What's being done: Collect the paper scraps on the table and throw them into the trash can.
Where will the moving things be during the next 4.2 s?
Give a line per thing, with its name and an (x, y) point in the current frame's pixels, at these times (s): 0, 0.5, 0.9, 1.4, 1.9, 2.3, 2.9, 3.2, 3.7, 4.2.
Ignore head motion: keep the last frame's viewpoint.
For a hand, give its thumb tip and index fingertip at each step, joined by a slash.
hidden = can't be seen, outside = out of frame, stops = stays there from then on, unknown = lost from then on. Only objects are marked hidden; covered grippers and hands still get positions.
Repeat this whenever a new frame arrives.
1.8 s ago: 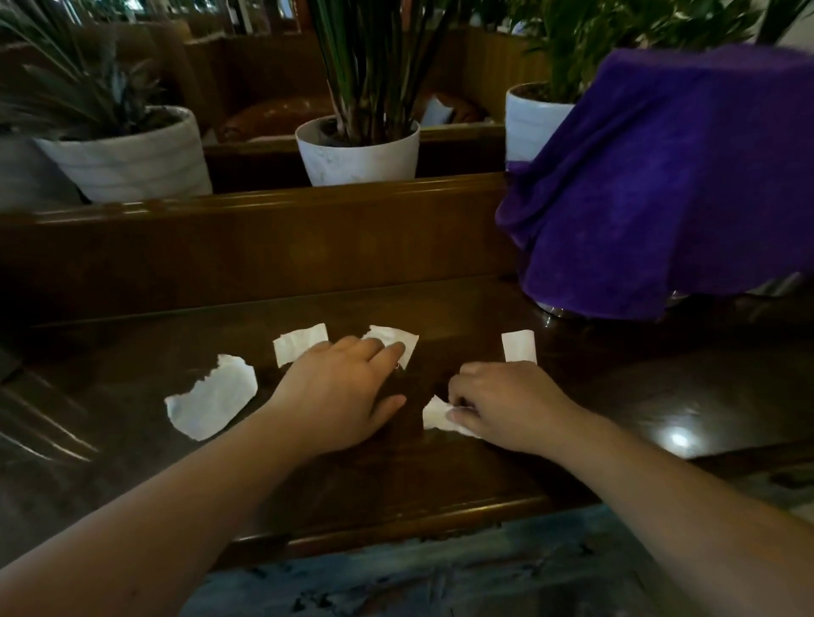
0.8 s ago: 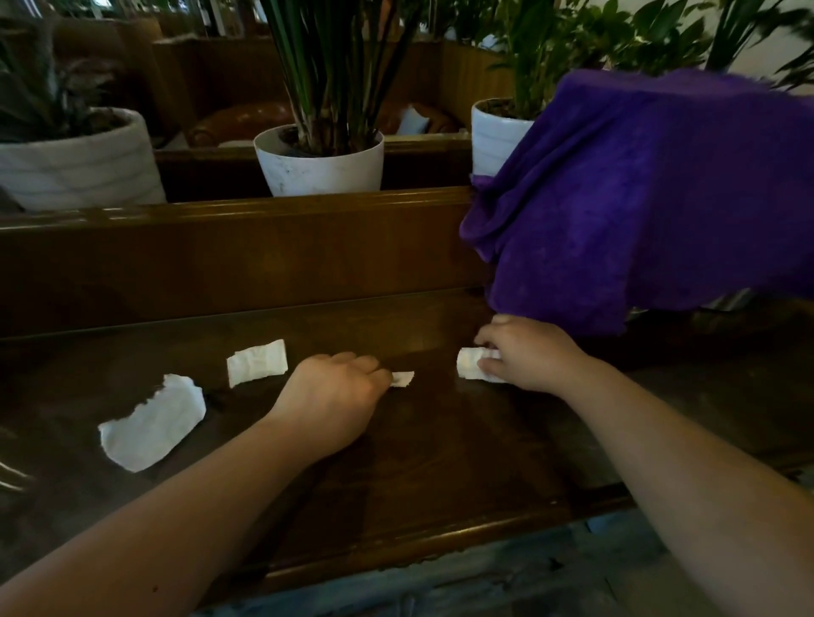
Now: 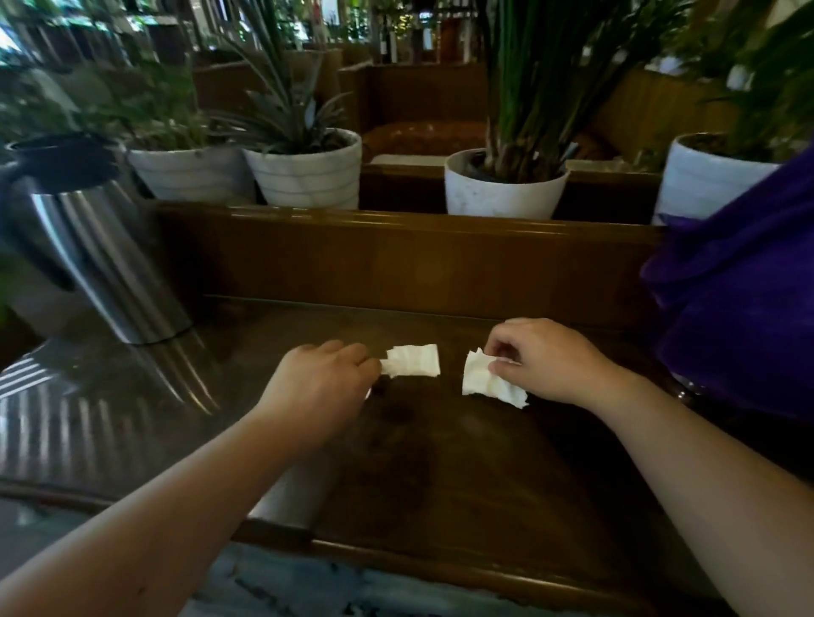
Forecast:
large torn white paper scrap: (340, 386) (345, 382) (346, 377) (360, 367) (462, 375) (710, 590) outside outside outside outside
white paper scrap: (492, 379) (428, 366) (412, 370) (410, 375) (506, 419) outside outside outside outside outside
white paper scrap: (415, 360) (415, 360) (397, 357) hidden hidden hidden hidden hidden hidden hidden
left hand: (354, 400)/(367, 382) (352, 412)/(344, 380) (330, 402)/(339, 386) (340, 381)/(348, 367) (439, 390)/(453, 374) (666, 588)/(664, 580) outside outside outside outside
right hand: (485, 360)/(482, 354) (423, 347)/(420, 345) (403, 358)/(400, 349) (410, 366)/(404, 354) (503, 403)/(504, 387) outside outside outside outside outside

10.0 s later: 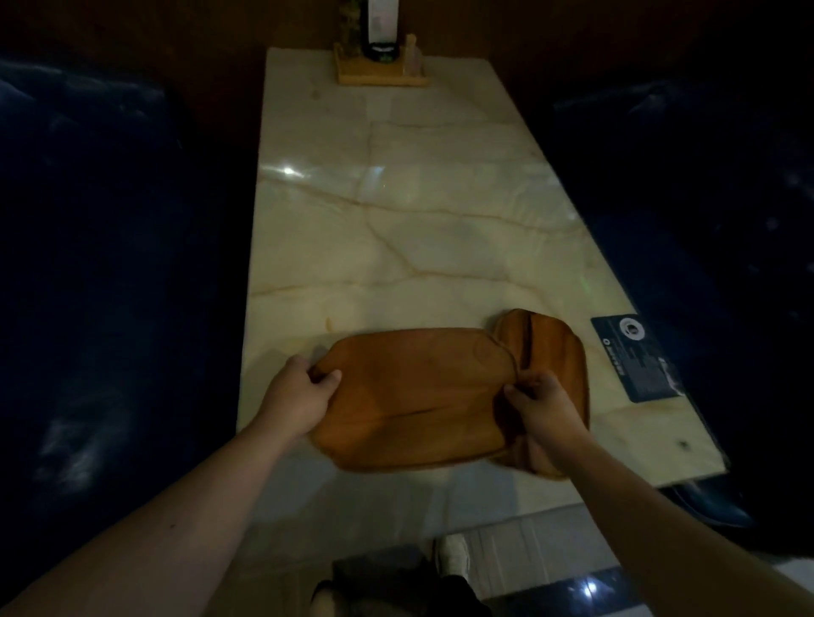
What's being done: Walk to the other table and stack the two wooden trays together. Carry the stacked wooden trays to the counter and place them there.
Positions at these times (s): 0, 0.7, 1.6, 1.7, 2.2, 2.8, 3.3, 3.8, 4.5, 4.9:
wooden tray: (415, 398) (540, 389) (535, 392) (534, 392) (535, 391) (521, 360) (513, 363) (538, 347) outside hidden
left hand: (341, 366)/(325, 373) (492, 425)/(490, 445) (505, 435)/(493, 452) (504, 434)/(495, 456) (503, 434)/(511, 479) (458, 374)/(456, 396) (445, 361)/(437, 367) (455, 325)/(452, 332) outside unknown
right hand: (505, 383)/(514, 378) (557, 313)/(554, 302) (542, 323)/(541, 307) (539, 324)/(539, 307) (540, 310)/(540, 312) (574, 307)/(576, 323) (586, 346)/(586, 356) (633, 338)/(628, 345) outside unknown

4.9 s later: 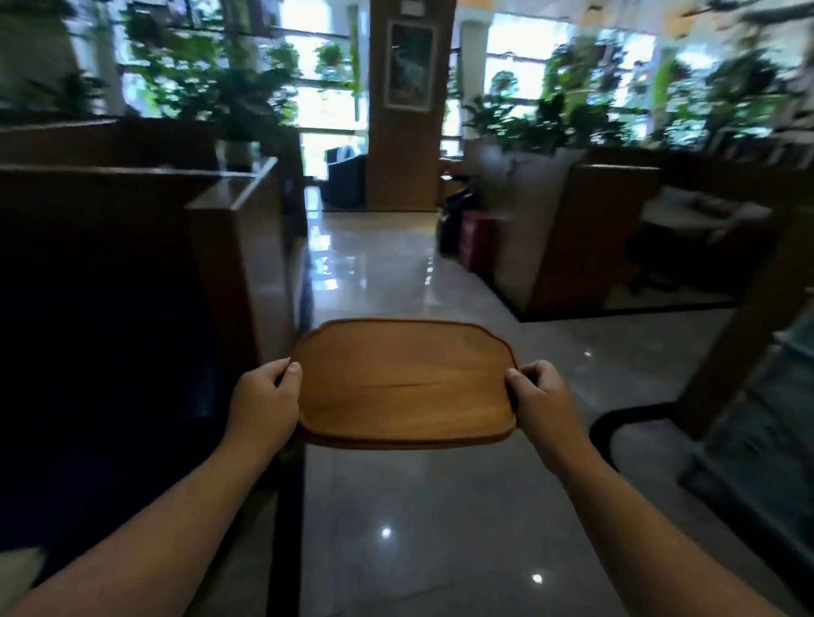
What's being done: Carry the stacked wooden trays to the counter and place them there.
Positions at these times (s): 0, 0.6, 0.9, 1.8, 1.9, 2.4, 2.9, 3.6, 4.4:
wooden tray: (406, 382) (792, 354) outside outside outside outside outside outside outside
wooden tray with dark stripe: (406, 444) (772, 400) outside outside outside outside outside outside outside
left hand: (296, 364)/(315, 377) (681, 304)/(693, 324) (784, 279)/(797, 290) outside outside outside outside outside outside
right hand: (510, 367)/(507, 376) outside outside outside outside outside outside outside outside

